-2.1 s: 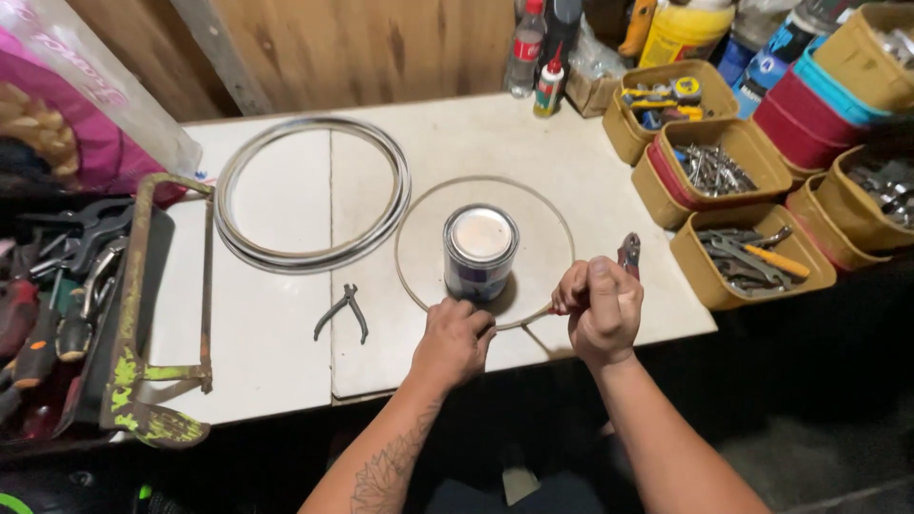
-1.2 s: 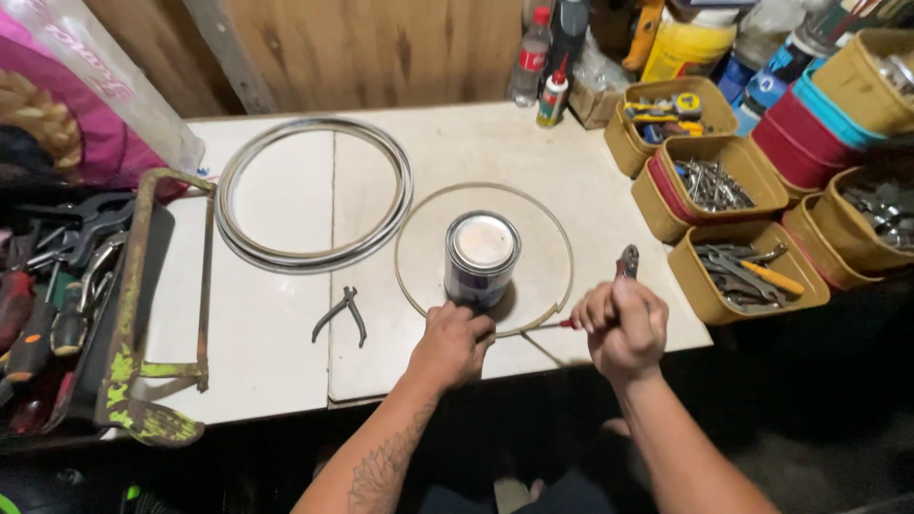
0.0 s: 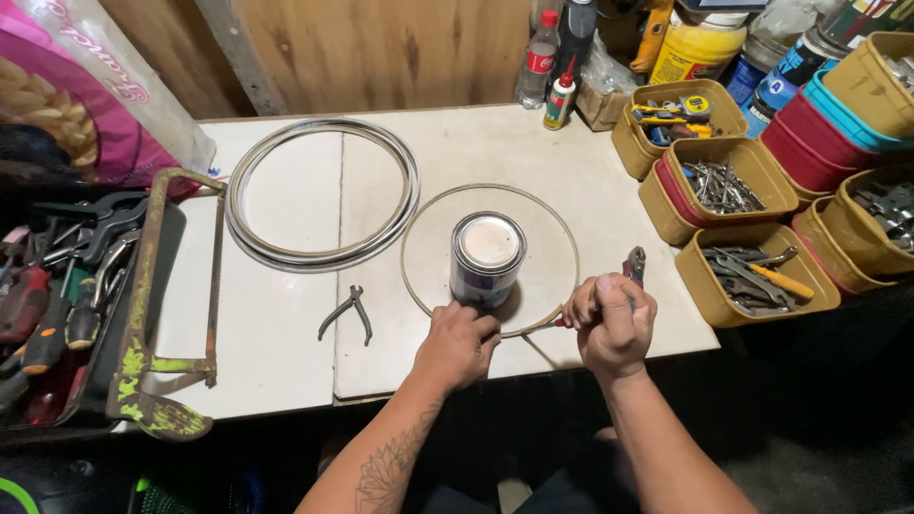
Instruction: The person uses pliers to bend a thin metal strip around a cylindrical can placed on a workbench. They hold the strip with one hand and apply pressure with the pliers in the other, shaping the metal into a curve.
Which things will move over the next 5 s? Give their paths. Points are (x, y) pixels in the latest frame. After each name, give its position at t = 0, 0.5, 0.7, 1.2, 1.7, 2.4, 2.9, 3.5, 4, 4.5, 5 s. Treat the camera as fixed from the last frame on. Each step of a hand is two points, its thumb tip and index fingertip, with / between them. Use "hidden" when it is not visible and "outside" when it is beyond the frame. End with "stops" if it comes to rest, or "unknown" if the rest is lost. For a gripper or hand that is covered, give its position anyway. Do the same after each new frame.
red-handled tool with thin metal shaft: (571, 320) (569, 320) (576, 326) (574, 327) (600, 315) (572, 324) (573, 323) (571, 321) (579, 321) (573, 319) (570, 320)
right hand: (600, 278)/(596, 315) (589, 286)/(582, 325) (612, 295)/(601, 329) (619, 296)/(609, 329) (665, 319)/(639, 332) (610, 298)/(601, 326) (614, 295)/(603, 323) (613, 290)/(600, 318) (633, 290)/(611, 317) (620, 290)/(601, 316) (612, 283)/(593, 309)

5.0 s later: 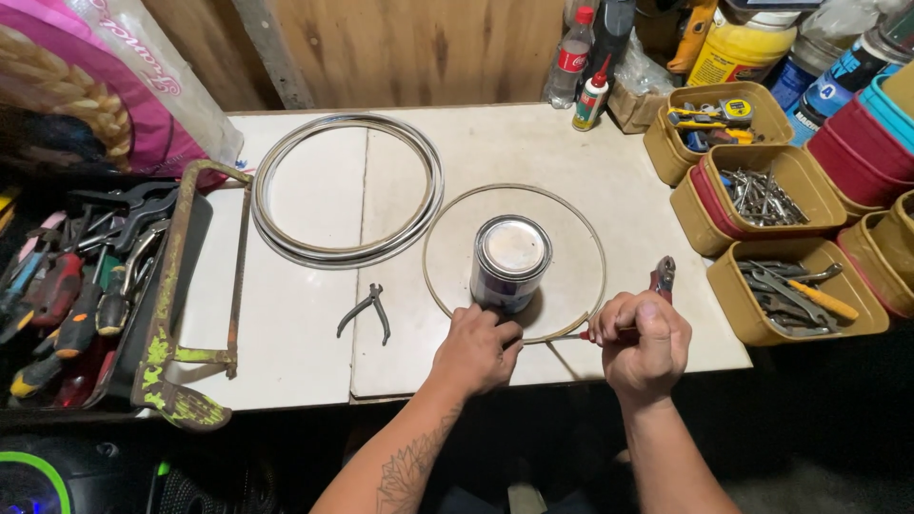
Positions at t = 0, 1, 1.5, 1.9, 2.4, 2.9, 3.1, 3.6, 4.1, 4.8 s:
red-handled tool with thin metal shaft: (596, 336) (592, 337) (618, 339) (602, 340) (600, 340) (594, 339) (592, 334) (599, 343) (590, 337) (591, 337)
right hand: (643, 300)/(621, 326) (606, 314)/(615, 356) (678, 310)/(666, 345) (655, 309)/(644, 342) (651, 310)/(639, 345) (632, 305)/(622, 345) (601, 312)/(606, 352) (638, 311)/(629, 346) (617, 308)/(610, 344) (624, 302)/(617, 338)

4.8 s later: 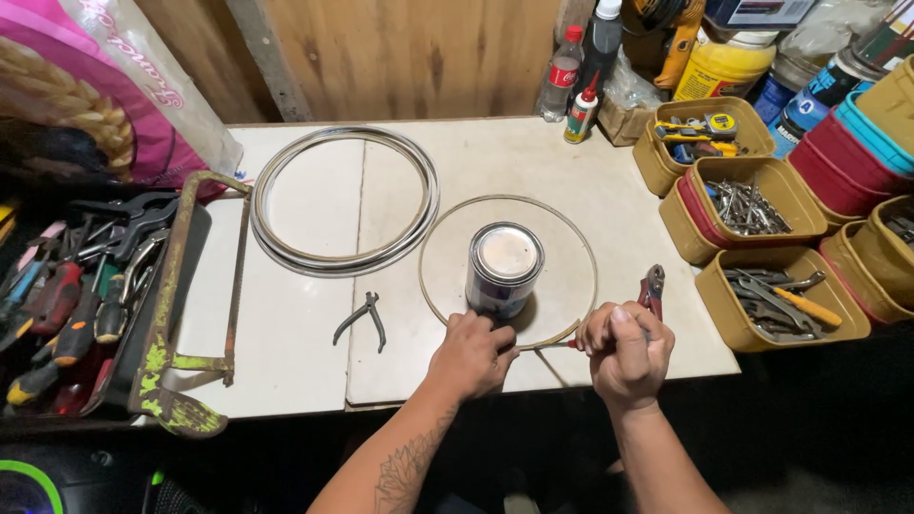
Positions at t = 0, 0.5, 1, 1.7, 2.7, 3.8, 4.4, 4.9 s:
right hand: (614, 309)/(608, 343) (586, 313)/(590, 348) (576, 343)/(590, 366) (608, 319)/(606, 345) (579, 312)/(578, 340) (587, 312)/(587, 341) (590, 319)/(589, 340) (595, 322)/(595, 342)

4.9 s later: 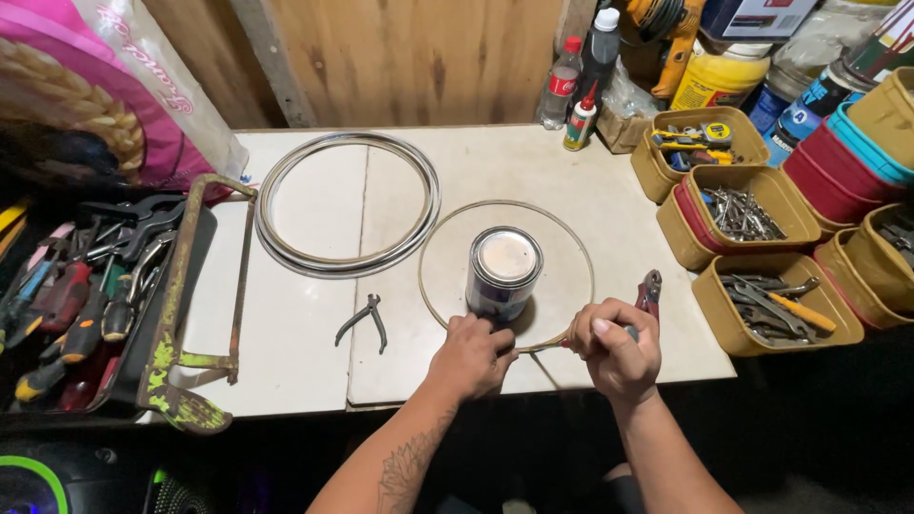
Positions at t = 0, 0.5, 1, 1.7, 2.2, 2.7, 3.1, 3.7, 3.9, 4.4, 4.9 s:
red-handled tool with thin metal shaft: (577, 340) (570, 341) (566, 331) (565, 344) (552, 342) (569, 342) (572, 344) (555, 345) (564, 336) stops
right hand: (593, 326)/(593, 346) (586, 317)/(583, 346) (560, 336)/(568, 347) (583, 305)/(565, 345) (530, 335)/(553, 366) (579, 315)/(578, 353) (584, 314)/(584, 351) (539, 349)/(564, 369) (547, 327)/(560, 354) (577, 309)/(561, 332) (579, 304)/(572, 347)

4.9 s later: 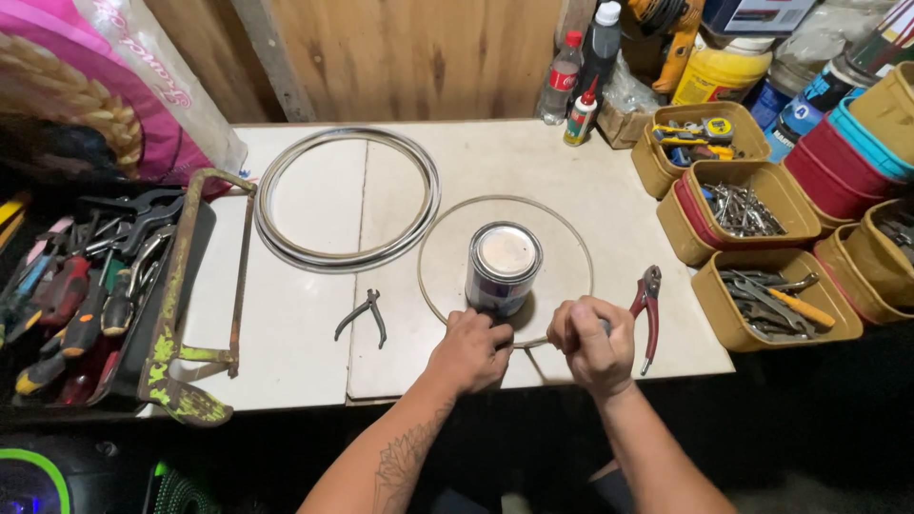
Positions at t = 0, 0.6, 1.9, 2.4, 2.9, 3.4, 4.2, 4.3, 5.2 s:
red-handled tool with thin metal shaft: (563, 336) (585, 338) (584, 338) (596, 340) (590, 342) (591, 339) (586, 335) (587, 339) (598, 339)
right hand: (579, 297)/(572, 340) (598, 308)/(587, 335) (579, 315)/(596, 354) (615, 300)/(614, 341) (608, 301)/(606, 343) (611, 298)/(610, 339) (588, 306)/(593, 349) (592, 310)/(595, 354) (612, 312)/(610, 343)

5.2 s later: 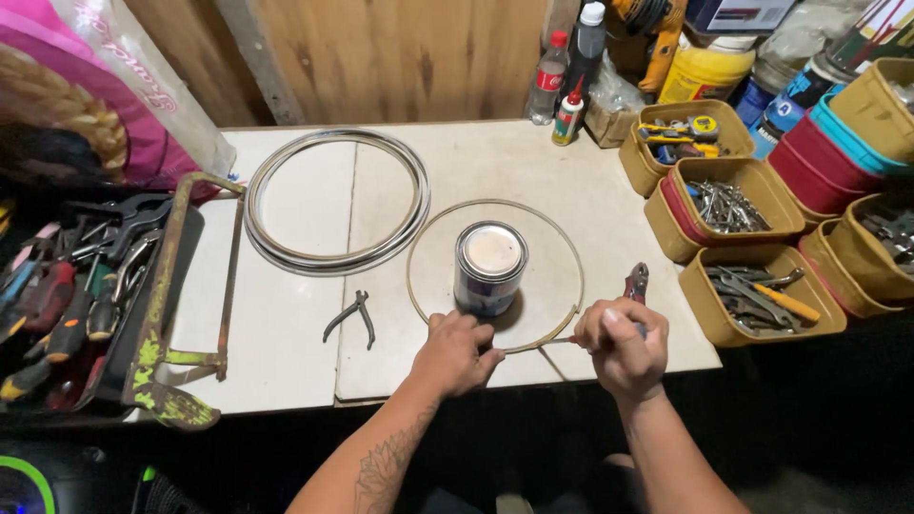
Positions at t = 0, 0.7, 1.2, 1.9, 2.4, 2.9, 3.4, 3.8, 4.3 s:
red-handled tool with thin metal shaft: (583, 338) (575, 340) (571, 340) (558, 344) (572, 336) (568, 336) (568, 334) (549, 344) (568, 335)
right hand: (596, 312)/(594, 342) (592, 310)/(592, 342) (574, 315)/(578, 348) (547, 346)/(568, 368) (570, 323)/(575, 351) (569, 319)/(577, 346) (572, 315)/(578, 346) (539, 357)/(563, 369) (572, 319)/(566, 350)

